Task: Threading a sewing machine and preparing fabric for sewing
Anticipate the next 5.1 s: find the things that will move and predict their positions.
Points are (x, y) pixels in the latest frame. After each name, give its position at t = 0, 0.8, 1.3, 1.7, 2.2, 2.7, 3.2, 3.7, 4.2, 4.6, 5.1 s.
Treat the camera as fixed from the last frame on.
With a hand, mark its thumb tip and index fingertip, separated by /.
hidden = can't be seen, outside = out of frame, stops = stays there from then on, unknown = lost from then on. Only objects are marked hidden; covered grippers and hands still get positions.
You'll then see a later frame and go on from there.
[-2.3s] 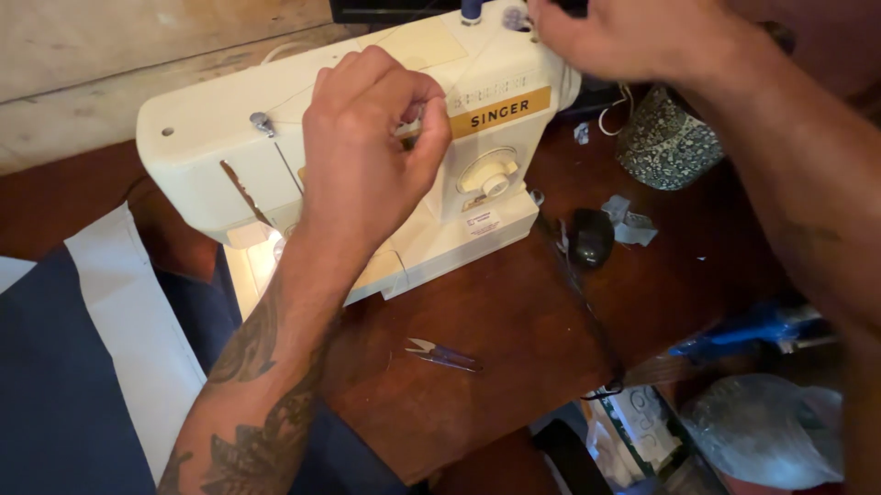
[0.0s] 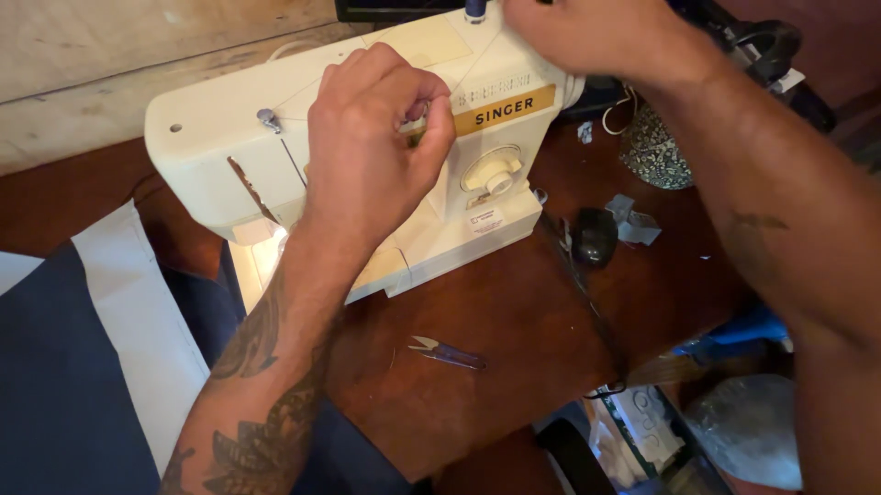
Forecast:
left hand: (436, 98)/(437, 110) (447, 110)/(453, 110) (440, 122)/(448, 69) (431, 112)/(444, 50) (426, 107)/(445, 14) (441, 114)/(459, 52) (435, 105)/(449, 26) (428, 118)/(443, 18) (421, 116)/(440, 12) stops

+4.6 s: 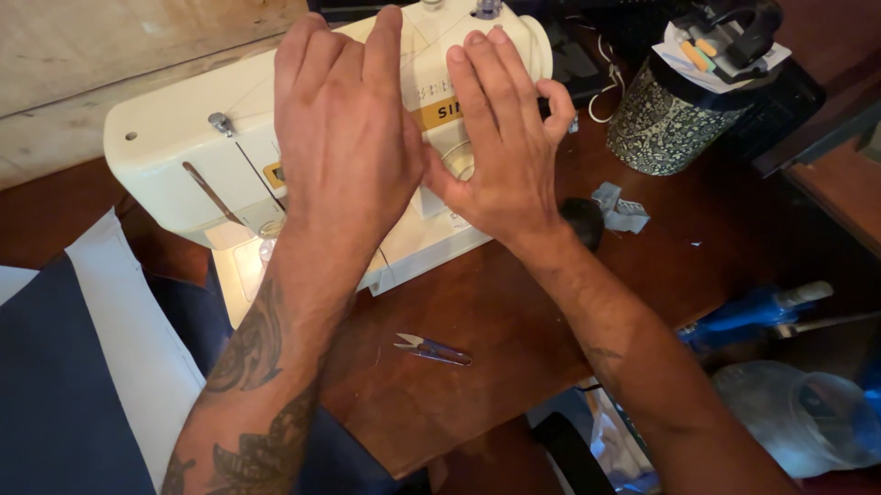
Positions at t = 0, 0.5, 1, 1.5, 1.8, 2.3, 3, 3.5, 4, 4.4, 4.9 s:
left hand: (384, 114)/(389, 6) (387, 116)/(389, 6) (385, 111)/(388, 6) (385, 112)/(388, 5) (382, 110)/(388, 5) (399, 105)/(392, 11) (397, 111)/(392, 14) (398, 106)/(391, 11) stops

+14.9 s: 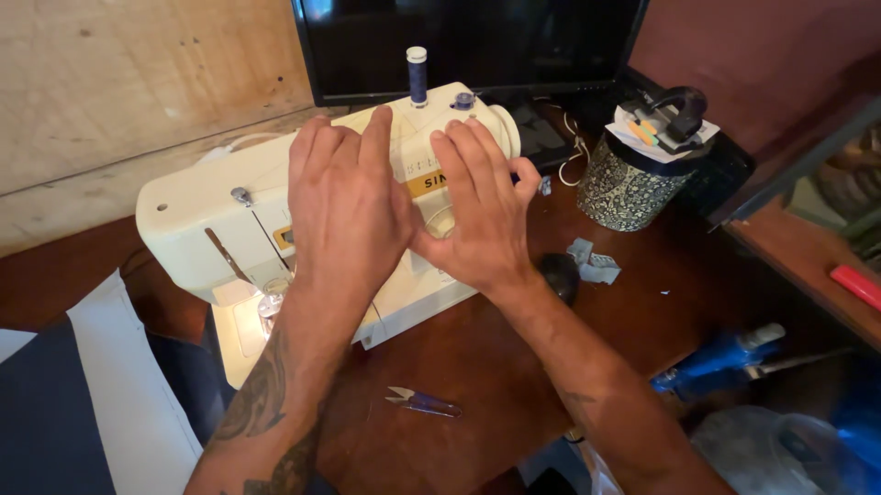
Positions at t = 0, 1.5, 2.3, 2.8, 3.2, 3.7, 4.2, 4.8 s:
left hand: (379, 177)/(383, 107) (153, 222)/(187, 188) stops
right hand: (406, 203)/(433, 139) (360, 241)/(398, 144) stops

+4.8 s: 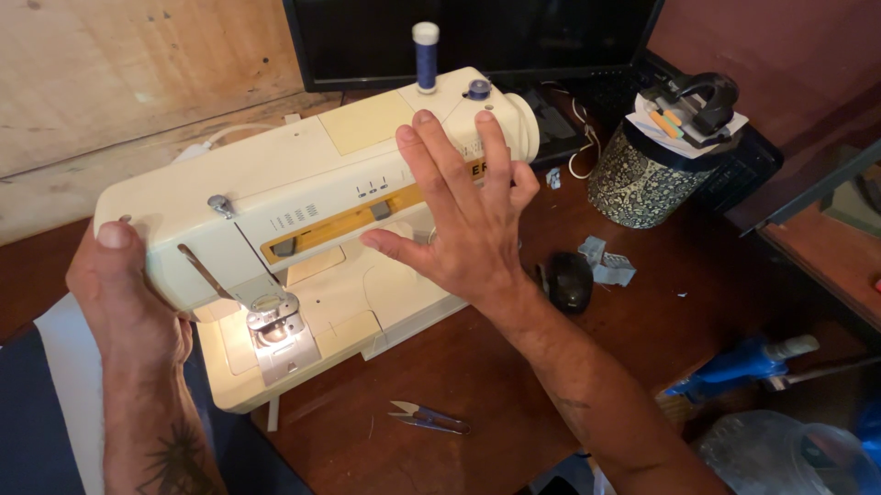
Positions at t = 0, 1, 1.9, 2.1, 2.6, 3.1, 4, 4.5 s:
left hand: (121, 226)/(159, 193) (128, 226)/(157, 191) (126, 226)/(161, 194) (127, 227)/(161, 194) (126, 228)/(160, 195) (126, 227)/(161, 197) (140, 227)/(116, 176) (45, 282)/(150, 213)
right hand: (359, 242)/(405, 133) (362, 241)/(407, 137) (367, 233)/(431, 138) stops

